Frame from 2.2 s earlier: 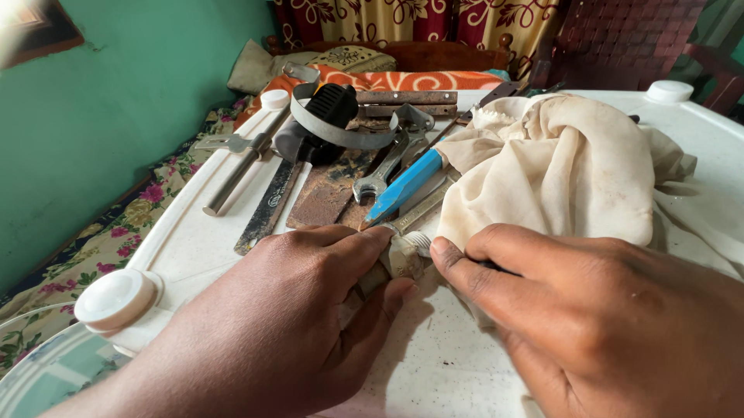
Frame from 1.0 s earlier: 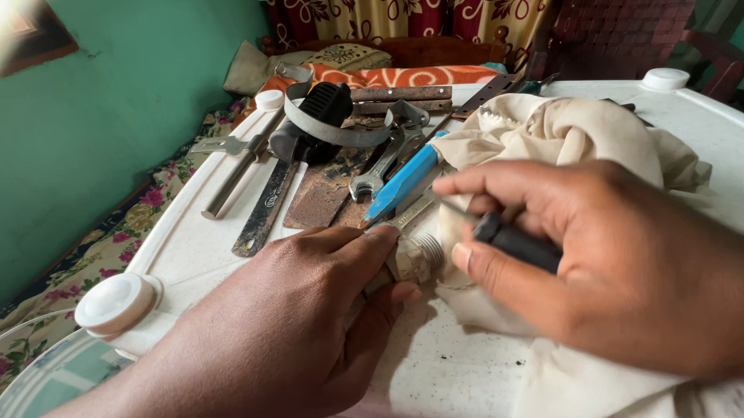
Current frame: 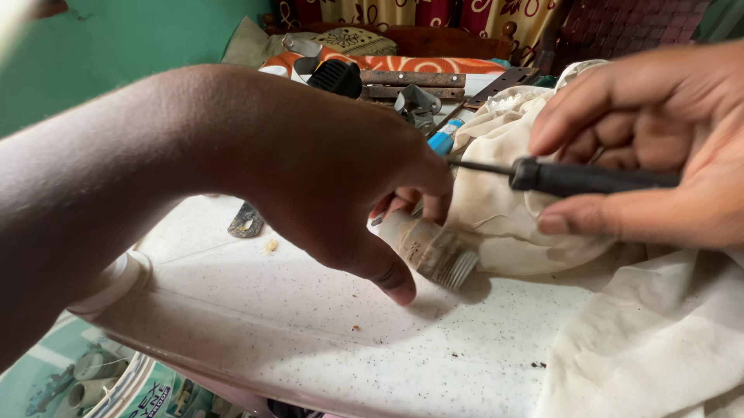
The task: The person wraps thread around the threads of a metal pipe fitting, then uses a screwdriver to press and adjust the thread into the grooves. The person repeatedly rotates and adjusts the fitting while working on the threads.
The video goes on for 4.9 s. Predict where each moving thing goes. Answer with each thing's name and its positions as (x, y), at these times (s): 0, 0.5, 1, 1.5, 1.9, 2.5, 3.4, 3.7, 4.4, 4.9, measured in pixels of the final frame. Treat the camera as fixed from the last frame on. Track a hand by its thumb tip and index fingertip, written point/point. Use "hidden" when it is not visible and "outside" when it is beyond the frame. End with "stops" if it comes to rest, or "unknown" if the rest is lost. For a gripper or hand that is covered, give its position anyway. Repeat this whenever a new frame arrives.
threaded pipe fitting: (428, 248) (434, 243) (428, 243) (432, 243) (439, 256) (432, 258) (428, 258) (427, 260) (428, 261) (412, 263)
black-handled screwdriver: (570, 179) (589, 149) (608, 158) (621, 155) (613, 180) (603, 202) (573, 141) (500, 112) (553, 141) (597, 214)
left hand: (402, 303)/(428, 220) (393, 296)/(468, 222) (397, 281)/(476, 233) (395, 289)/(448, 207) (401, 289)/(433, 216) (401, 319)/(469, 245) (396, 316)/(449, 244) (397, 314)/(437, 242) (396, 319)/(437, 245) (422, 336)/(394, 276)
right hand: (553, 213)/(536, 154) (612, 153)/(606, 130) (598, 192)/(632, 93) (653, 145)/(636, 103) (604, 187)/(607, 119) (616, 211)/(621, 127) (563, 173)/(565, 127) (500, 138)/(489, 111) (550, 186)/(536, 132) (596, 225)/(549, 184)

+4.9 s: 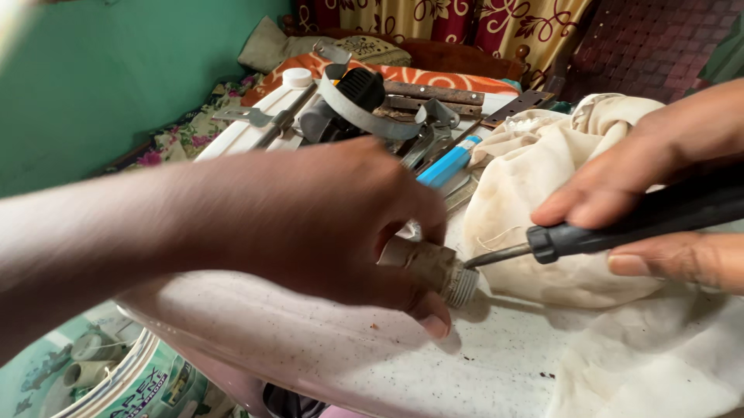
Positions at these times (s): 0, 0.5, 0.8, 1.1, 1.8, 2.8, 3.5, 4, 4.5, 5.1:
threaded pipe fitting: (430, 269) (433, 270) (432, 274) (432, 272) (428, 267) (448, 279) stops
black-handled screwdriver: (604, 233) (585, 226) (600, 243) (598, 232) (580, 296) (620, 334) (547, 327) (545, 327) (563, 306) (549, 329)
left hand: (440, 339)/(411, 281) (414, 306)/(418, 267) (409, 309)/(419, 266) (418, 305)/(402, 293) (433, 313)/(384, 307) (446, 331)/(396, 320) (442, 326)/(396, 318) stops
right hand: (602, 244)/(559, 202) (587, 250)/(540, 210) (598, 278)/(549, 224) (606, 257)/(558, 212) (577, 313)/(526, 265) (605, 342)/(547, 282) (571, 347)/(524, 286) (574, 351)/(525, 293) (566, 323)/(516, 265) (571, 352)/(527, 290)

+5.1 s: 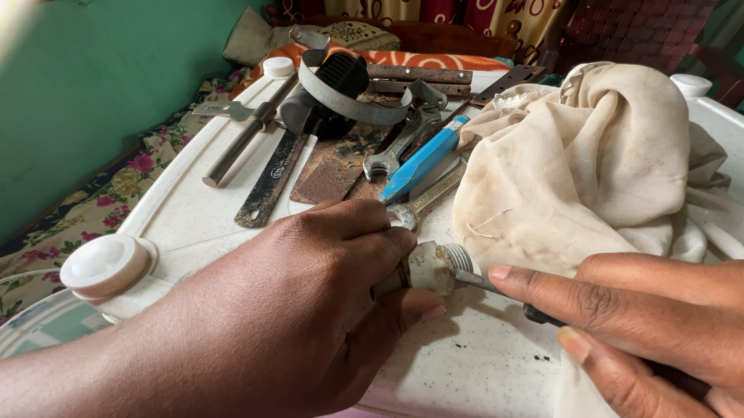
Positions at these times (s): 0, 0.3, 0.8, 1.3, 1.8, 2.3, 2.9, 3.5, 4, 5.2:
threaded pipe fitting: (429, 268) (429, 269) (429, 268) (430, 268) (429, 271) (431, 271) (431, 271) (442, 126) (480, 28) (503, 75)
black-handled screwdriver: (544, 315) (539, 311) (562, 293) (542, 249) (589, 258) stops
left hand: (430, 316)/(383, 312) (432, 315)/(384, 311) (431, 312)/(384, 306) (427, 315)/(386, 307) (429, 321)/(384, 313) (429, 319)/(383, 312) (425, 317)/(381, 308) (420, 167)/(395, 151) (459, 73)/(442, 55) (511, 116)/(487, 107)
right hand: (567, 337)/(520, 275) (568, 334)/(517, 274) (569, 305)/(510, 257) (537, 257)/(518, 218) (473, 287)/(450, 256) (460, 272)/(452, 240) (456, 260)/(453, 235) (495, 81)/(447, 49) (514, 51)/(508, 9) (542, 44)/(532, 40)

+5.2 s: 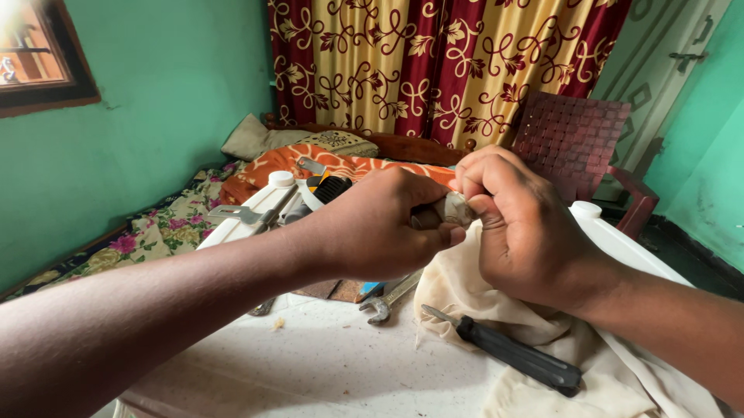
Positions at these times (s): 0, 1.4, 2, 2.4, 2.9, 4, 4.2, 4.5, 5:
threaded pipe fitting: (453, 210) (451, 264) (393, 261) (389, 298) (379, 319) (392, 351) (396, 351) (395, 353) (392, 359)
black-handled screwdriver: (506, 348) (506, 348) (506, 348) (533, 363) (609, 273) (549, 154) (538, 205) (557, 285) (497, 333)
cream cloth: (511, 311) (511, 311) (511, 311) (511, 311) (519, 316) (476, 333) stops
left hand: (460, 239)/(445, 229) (430, 291)/(457, 257) (370, 282)/(413, 257) (367, 332)/(407, 285) (347, 356)/(395, 311) (340, 392)/(399, 328) (346, 392)/(399, 327) (352, 390)/(394, 346) (349, 384)/(401, 346)
right hand: (477, 193)/(469, 192) (503, 198)/(496, 182) (486, 342)/(492, 328) (487, 335)/(481, 318) (556, 247)/(522, 229) (574, 214)/(568, 207) (563, 245)/(554, 240) (553, 289)/(544, 288) (532, 356)/(505, 299)

